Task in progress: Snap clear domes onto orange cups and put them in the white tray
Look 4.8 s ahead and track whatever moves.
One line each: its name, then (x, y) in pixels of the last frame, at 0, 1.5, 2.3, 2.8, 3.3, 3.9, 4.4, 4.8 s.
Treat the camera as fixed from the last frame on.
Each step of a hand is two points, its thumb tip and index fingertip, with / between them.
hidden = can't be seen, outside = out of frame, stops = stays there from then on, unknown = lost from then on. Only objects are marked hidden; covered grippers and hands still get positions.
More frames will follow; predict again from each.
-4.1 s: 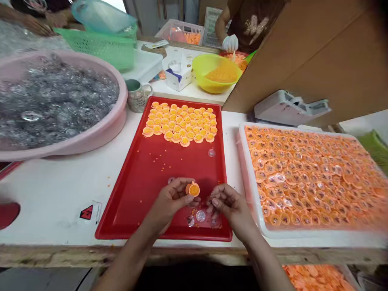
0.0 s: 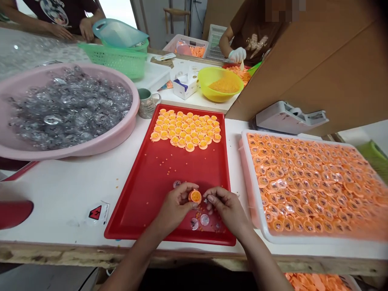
orange cup: (195, 196) (213, 204) (246, 187) (344, 185) hidden hidden hidden hidden
orange cup: (190, 146) (190, 146) hidden hidden (188, 170) (177, 191) (169, 187) (174, 188)
clear dome: (207, 200) (214, 208) (245, 190) (339, 186) hidden hidden hidden hidden
left hand: (200, 203)/(199, 190) (213, 208)/(220, 201) unknown
right hand: (208, 194)/(205, 198) (223, 208)/(219, 206) (271, 189)/(263, 187) (366, 180)/(357, 183) (261, 211)/(254, 208) (207, 209)/(195, 207) (184, 214)/(178, 220) (195, 209)/(191, 213)

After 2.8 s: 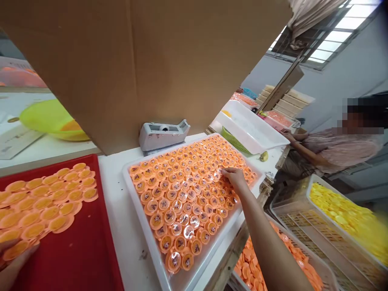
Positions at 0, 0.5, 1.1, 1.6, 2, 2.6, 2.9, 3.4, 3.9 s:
right hand: (226, 164)/(225, 168) outside outside outside outside outside outside outside outside

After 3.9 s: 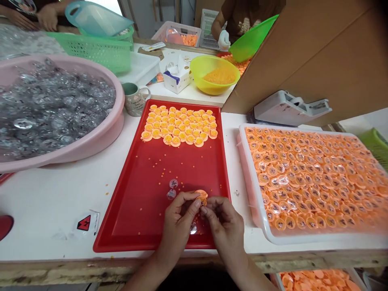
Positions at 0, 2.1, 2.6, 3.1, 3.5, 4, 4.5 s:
orange cup: (201, 196) (352, 178) hidden hidden hidden hidden hidden
orange cup: (199, 141) hidden (183, 175) (174, 203) (190, 206) (202, 211) (204, 220)
clear dome: (202, 201) (352, 178) hidden hidden hidden hidden hidden
clear dome: hidden hidden hidden hidden (202, 221) (205, 211) (204, 221)
right hand: (207, 205)/(207, 204) (371, 175)/(367, 176) (288, 204)/(281, 201) (199, 230)/(192, 234) (203, 225)/(202, 225) (211, 215)/(203, 212) (209, 220)/(194, 231)

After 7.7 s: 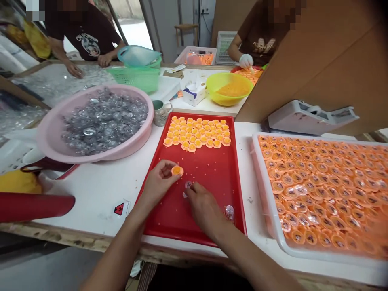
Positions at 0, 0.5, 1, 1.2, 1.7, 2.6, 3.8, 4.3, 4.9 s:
orange cup: (177, 171) (179, 198) (215, 205) (211, 201) (215, 205) (217, 208) (222, 200) (233, 201) (229, 200)
clear dome: (186, 194) (202, 205) (221, 209) (223, 205) (217, 208) (217, 212) (219, 209) hidden hidden
left hand: (182, 172)/(178, 168) (188, 202)/(186, 193) (220, 211)/(216, 202) (214, 207)/(214, 201) (216, 211)/(219, 207) (218, 207)/(216, 207) (221, 208)/(221, 197) (227, 209)/(228, 199) (230, 208)/(227, 200)
right hand: (197, 200)/(186, 199) (205, 209)/(203, 214) (219, 205)/(215, 204) (226, 202)/(222, 197) (223, 205)/(218, 204) (222, 205)/(215, 206) (229, 210)/(226, 199) (239, 213)/(236, 206) (233, 218)/(233, 202)

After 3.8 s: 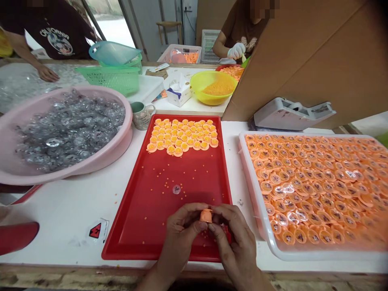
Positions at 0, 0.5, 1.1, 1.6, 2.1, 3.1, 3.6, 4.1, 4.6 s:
orange cup: (206, 216) (215, 215) (213, 215) (216, 213) (213, 216) outside outside hidden hidden
orange cup: (197, 145) (197, 145) (197, 145) (197, 145) (197, 145) hidden hidden (183, 180) (157, 202)
clear dome: (206, 221) hidden hidden hidden hidden outside outside hidden hidden
left hand: (208, 221)/(206, 209) (214, 223)/(214, 211) (217, 221)/(213, 212) (222, 221)/(220, 210) (215, 220)/(218, 209) unknown
right hand: (216, 222)/(212, 211) (227, 224)/(223, 218) (221, 231)/(219, 216) (224, 229)/(220, 215) (222, 224)/(219, 209) outside outside (335, 211)/(337, 203) (179, 192)/(174, 195)

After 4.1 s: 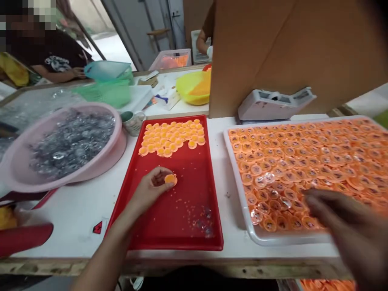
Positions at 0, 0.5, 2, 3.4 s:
orange cup: (171, 179) (140, 203) (173, 209) (189, 203)
clear dome: hidden (158, 192) (182, 208) (181, 206)
left hand: (179, 181)/(174, 175) (140, 206)/(142, 195) (176, 215)/(178, 205) (186, 209)/(187, 199)
right hand: (307, 199)/(310, 191) (168, 191)/(164, 194) (191, 204)/(192, 198) (193, 207)/(194, 209)

